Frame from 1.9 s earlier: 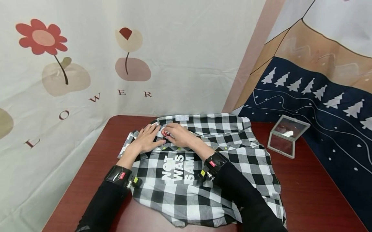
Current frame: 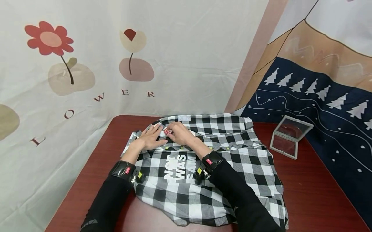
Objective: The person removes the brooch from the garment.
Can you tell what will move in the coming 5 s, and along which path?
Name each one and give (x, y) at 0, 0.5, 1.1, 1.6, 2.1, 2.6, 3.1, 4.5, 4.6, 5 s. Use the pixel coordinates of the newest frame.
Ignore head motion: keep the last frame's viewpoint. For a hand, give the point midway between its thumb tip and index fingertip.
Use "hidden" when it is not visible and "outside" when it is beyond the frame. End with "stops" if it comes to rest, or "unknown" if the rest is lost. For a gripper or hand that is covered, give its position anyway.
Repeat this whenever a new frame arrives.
right hand: (167, 132) (166, 132) (165, 130) (165, 130) (166, 129) (167, 128) stops

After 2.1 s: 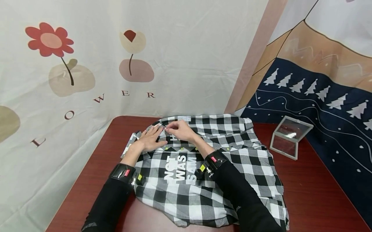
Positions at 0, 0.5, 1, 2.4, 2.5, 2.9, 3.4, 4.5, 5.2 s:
left hand: (164, 134) (165, 127) (166, 127) (167, 127) (167, 127) (168, 127) (167, 127) (166, 123) (167, 123)
right hand: (166, 130) (167, 128) (169, 127) (169, 125) (169, 125) (169, 127) (170, 127) (173, 124) (173, 124)

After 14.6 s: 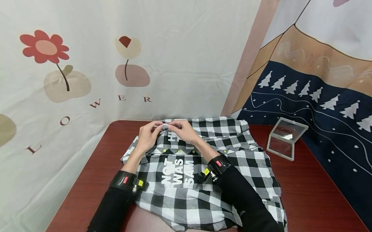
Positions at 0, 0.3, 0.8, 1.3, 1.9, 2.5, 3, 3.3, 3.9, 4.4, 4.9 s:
round red and white brooch: (166, 125) (166, 125) (166, 125) (166, 125) (165, 125) (166, 125) (166, 126) (165, 127) (165, 126) (170, 124) (179, 124)
left hand: (163, 126) (164, 126) (164, 126) (164, 126) (162, 126) (165, 131) stops
right hand: (168, 127) (169, 126) (168, 127) (168, 127) (168, 127) (168, 127) (167, 127) (167, 128) (167, 128) (171, 127) (180, 125)

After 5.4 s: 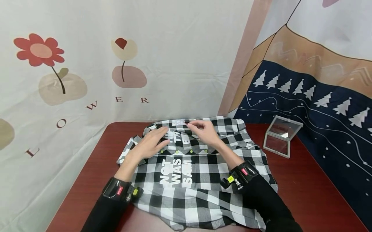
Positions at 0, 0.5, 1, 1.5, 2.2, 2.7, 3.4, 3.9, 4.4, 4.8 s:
round red and white brooch: (187, 124) (191, 126) (195, 126) (199, 125) (202, 126) (201, 130) (200, 132) (198, 126) stops
left hand: (170, 134) (171, 141) (172, 145) (181, 128) (195, 123) (199, 128) (198, 130) (194, 126) stops
right hand: (188, 126) (193, 128) (196, 128) (202, 126) (205, 125) (204, 129) (203, 130) (205, 123) (202, 128) (202, 127)

